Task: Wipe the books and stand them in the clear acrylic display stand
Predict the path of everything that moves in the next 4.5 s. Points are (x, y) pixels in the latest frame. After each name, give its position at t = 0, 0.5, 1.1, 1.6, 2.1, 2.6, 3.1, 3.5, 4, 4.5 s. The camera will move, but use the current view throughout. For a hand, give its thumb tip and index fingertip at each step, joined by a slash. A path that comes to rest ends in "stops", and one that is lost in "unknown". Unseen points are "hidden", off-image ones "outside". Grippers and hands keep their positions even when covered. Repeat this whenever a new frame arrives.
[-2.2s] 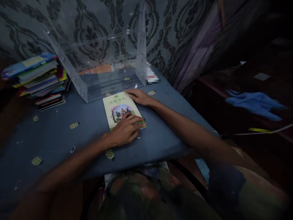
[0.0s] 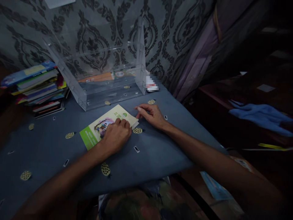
left hand: (130, 128)/(126, 127) (128, 127)/(126, 127) (130, 129)/(126, 125) (123, 122)/(122, 119) (128, 136)/(126, 127) (125, 151)/(129, 141) (125, 150)/(129, 142) (131, 158)/(136, 145) (120, 140)/(118, 136) (123, 132)/(120, 130)
right hand: (136, 108)/(133, 111) (135, 109)/(133, 112) (134, 116)/(132, 119) (129, 115)/(123, 110) (128, 115)/(123, 110) (132, 137)/(124, 137) (132, 139)/(125, 140) (124, 116)/(120, 112) (135, 118)/(131, 116) (135, 116)/(131, 114)

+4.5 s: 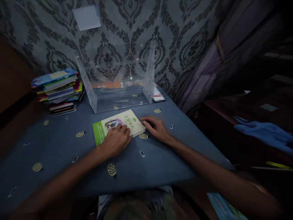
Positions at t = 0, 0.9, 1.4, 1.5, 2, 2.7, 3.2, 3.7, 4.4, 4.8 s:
cream and green illustrated paperback book: (119, 128) (119, 132) (134, 103) (135, 111) (123, 129) (124, 129) (124, 130) (124, 127) stops
left hand: (130, 135)/(127, 134) (123, 125)/(118, 116) (118, 102)/(116, 103) (115, 113)/(117, 112) (108, 135)/(114, 131) (130, 116)/(132, 111) (130, 120)/(134, 116) (138, 151)/(142, 139) (139, 145)/(139, 139) (139, 147)/(139, 140)
right hand: (143, 122)/(139, 120) (137, 133)/(136, 116) (147, 112)/(144, 105) (148, 118)/(144, 111) (139, 145)/(131, 142) (131, 145)/(127, 140) (136, 154)/(127, 136) (139, 150)/(131, 125) (146, 152)/(138, 137) (145, 151)/(139, 141)

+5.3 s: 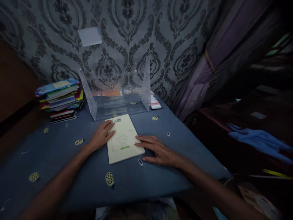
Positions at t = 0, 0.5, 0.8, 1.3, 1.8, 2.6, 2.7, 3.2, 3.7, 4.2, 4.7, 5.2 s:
cream and green illustrated paperback book: (123, 137) (126, 149) (132, 172) (131, 144) (124, 122) (124, 137) (123, 138) (122, 139) (122, 137) (115, 136) stops
left hand: (114, 131)/(114, 124) (119, 142)/(120, 131) (122, 161)/(124, 144) unknown
right hand: (142, 160)/(135, 145) (151, 193)/(139, 167) (157, 196)/(146, 191) (150, 143)/(149, 144) (133, 125)/(132, 126) (135, 125)/(137, 125) (134, 126)/(137, 126) (137, 122)/(137, 127) (140, 121)/(139, 124) (140, 121)/(139, 126) (139, 121)/(140, 128) (141, 120)/(137, 123)

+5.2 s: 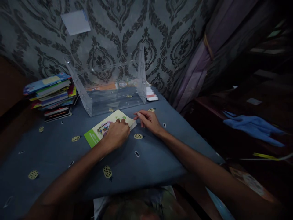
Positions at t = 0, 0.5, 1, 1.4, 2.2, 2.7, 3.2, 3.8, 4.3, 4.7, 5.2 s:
cream and green illustrated paperback book: (110, 131) (109, 134) (110, 134) (110, 135) (110, 134) (110, 135) (110, 135) (116, 136) (122, 136) (123, 135) (123, 137)
left hand: (128, 127)/(125, 130) (128, 128)/(125, 127) (120, 122)/(118, 117) (120, 122)/(118, 116) (119, 122)/(118, 116) (118, 122)/(118, 116) (119, 122)/(118, 116) (118, 122)/(115, 119) (116, 123)/(113, 123) (115, 124)/(114, 122) (107, 121)/(111, 114)
right hand: (136, 113)/(133, 117) (133, 122)/(131, 126) (133, 123)/(130, 125) (132, 123)/(130, 125) (133, 123)/(130, 125) (132, 124)/(130, 126) (132, 125)/(131, 127) (135, 122)/(132, 124) (134, 127)/(131, 122) (132, 124)/(127, 118) (120, 126)/(113, 122)

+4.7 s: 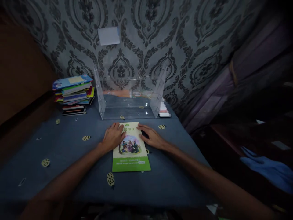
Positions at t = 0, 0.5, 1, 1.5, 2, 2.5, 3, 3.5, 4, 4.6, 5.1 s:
left hand: (124, 132)/(123, 129) (116, 127)/(122, 121) (116, 128)/(122, 123) (120, 128)/(122, 127) (129, 133)/(133, 129) (129, 133)/(132, 128) (128, 132)/(133, 128) (128, 132)/(133, 128) outside outside (133, 132)/(137, 128)
right hand: (140, 135)/(136, 128) (128, 135)/(123, 130) (141, 134)/(135, 128) (140, 131)/(135, 128) (139, 131)/(134, 126) (140, 134)/(136, 129) (140, 133)/(137, 129) (140, 133)/(137, 128) (141, 132)/(137, 129) (140, 132)/(136, 130) (144, 130)/(140, 121)

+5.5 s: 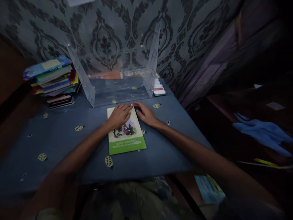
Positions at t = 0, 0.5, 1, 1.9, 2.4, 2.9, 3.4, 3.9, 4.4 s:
cream and green illustrated paperback book: (125, 128) (124, 126) (125, 127) (125, 121) stops
left hand: (130, 113)/(133, 108) (138, 140)/(143, 137) (140, 148)/(145, 141) (140, 141)/(144, 135) (139, 140)/(141, 138) stops
right hand: (137, 111)/(131, 102) (134, 112)/(130, 106) (135, 113)/(130, 108) (140, 119)/(133, 117) (147, 135)/(139, 132) (148, 137)/(140, 136) (149, 136)/(143, 135) (150, 136)/(143, 135) (147, 139)/(140, 138)

